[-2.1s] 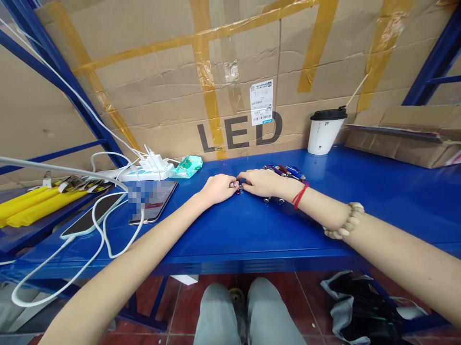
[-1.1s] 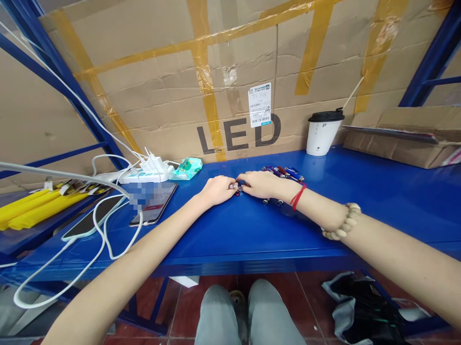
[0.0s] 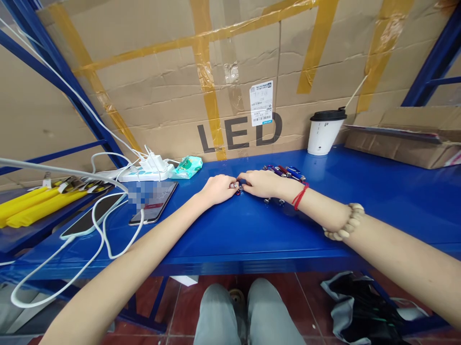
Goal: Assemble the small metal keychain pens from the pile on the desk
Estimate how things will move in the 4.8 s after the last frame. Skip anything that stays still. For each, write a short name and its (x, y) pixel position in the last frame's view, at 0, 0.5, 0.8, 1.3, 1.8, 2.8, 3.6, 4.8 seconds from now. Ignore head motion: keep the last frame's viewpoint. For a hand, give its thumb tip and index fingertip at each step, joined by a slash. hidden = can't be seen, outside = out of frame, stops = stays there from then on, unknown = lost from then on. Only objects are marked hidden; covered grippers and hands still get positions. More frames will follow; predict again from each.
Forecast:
small metal keychain pen with ring: (236, 185) (236, 184) (236, 184) (236, 184) (236, 185) (236, 184) (236, 183) (221, 173)
left hand: (235, 185)/(234, 191) (234, 185)/(233, 192) (235, 185)/(233, 192) (235, 185)/(234, 191) (234, 185)/(233, 191) (235, 185)/(233, 192) (235, 184)/(235, 190) (228, 168)/(228, 186)
right hand: (243, 185)/(240, 184) (243, 185)/(241, 184) (243, 185)/(241, 183) (243, 185)/(241, 184) (243, 185)/(242, 184) (243, 185)/(242, 185) (243, 185)/(243, 185) (231, 188)/(233, 188)

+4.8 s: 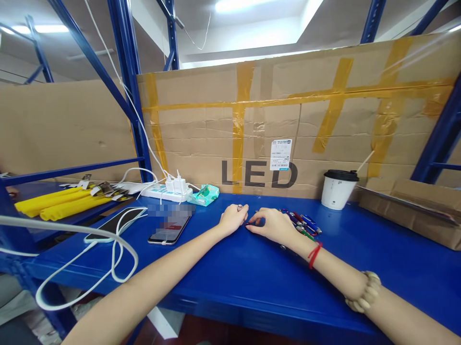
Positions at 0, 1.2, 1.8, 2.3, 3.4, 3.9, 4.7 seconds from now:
small metal keychain pen with ring: (241, 208) (246, 213) stops
left hand: (247, 204)/(245, 222) (251, 213)/(248, 226) (251, 214)/(247, 227) stops

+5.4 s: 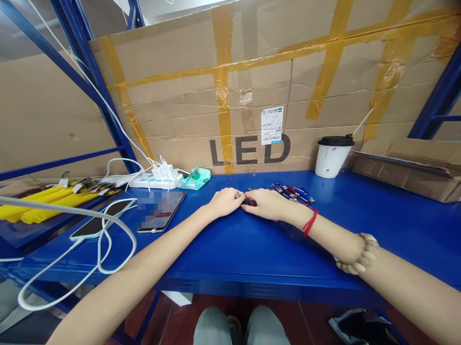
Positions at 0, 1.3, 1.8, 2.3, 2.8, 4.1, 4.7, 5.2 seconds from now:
small metal keychain pen with ring: (238, 196) (238, 194) (239, 195) (240, 196) (229, 187) stops
left hand: (241, 196)/(238, 207) (242, 194)/(238, 206) (241, 195)/(238, 205) (242, 196)/(241, 207) (234, 187)/(236, 199) stops
right hand: (243, 206)/(245, 206) (243, 206)/(246, 204) (244, 205)/(247, 205) (244, 203)/(246, 207) (242, 202)/(241, 203) (240, 191)/(240, 190) (240, 189)/(240, 192) (239, 190)/(241, 194)

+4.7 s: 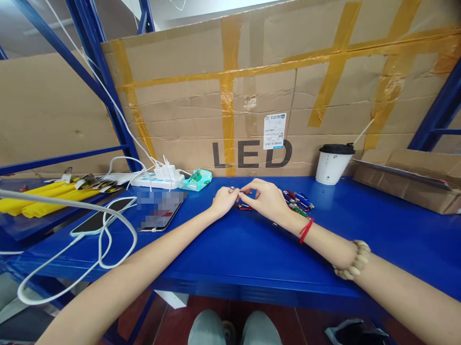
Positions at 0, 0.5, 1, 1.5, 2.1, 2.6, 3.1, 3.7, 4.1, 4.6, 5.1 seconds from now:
small metal keychain pen with ring: (233, 191) (234, 191) (234, 191) (235, 193) (239, 197) hidden hidden hidden hidden hidden hidden
right hand: (241, 193)/(242, 195) (241, 193)/(242, 197) (241, 193)/(243, 198) (241, 194)/(245, 199) (242, 201)/(245, 205) (242, 201)/(244, 206) (242, 201)/(243, 207) (242, 203)/(244, 207) stops

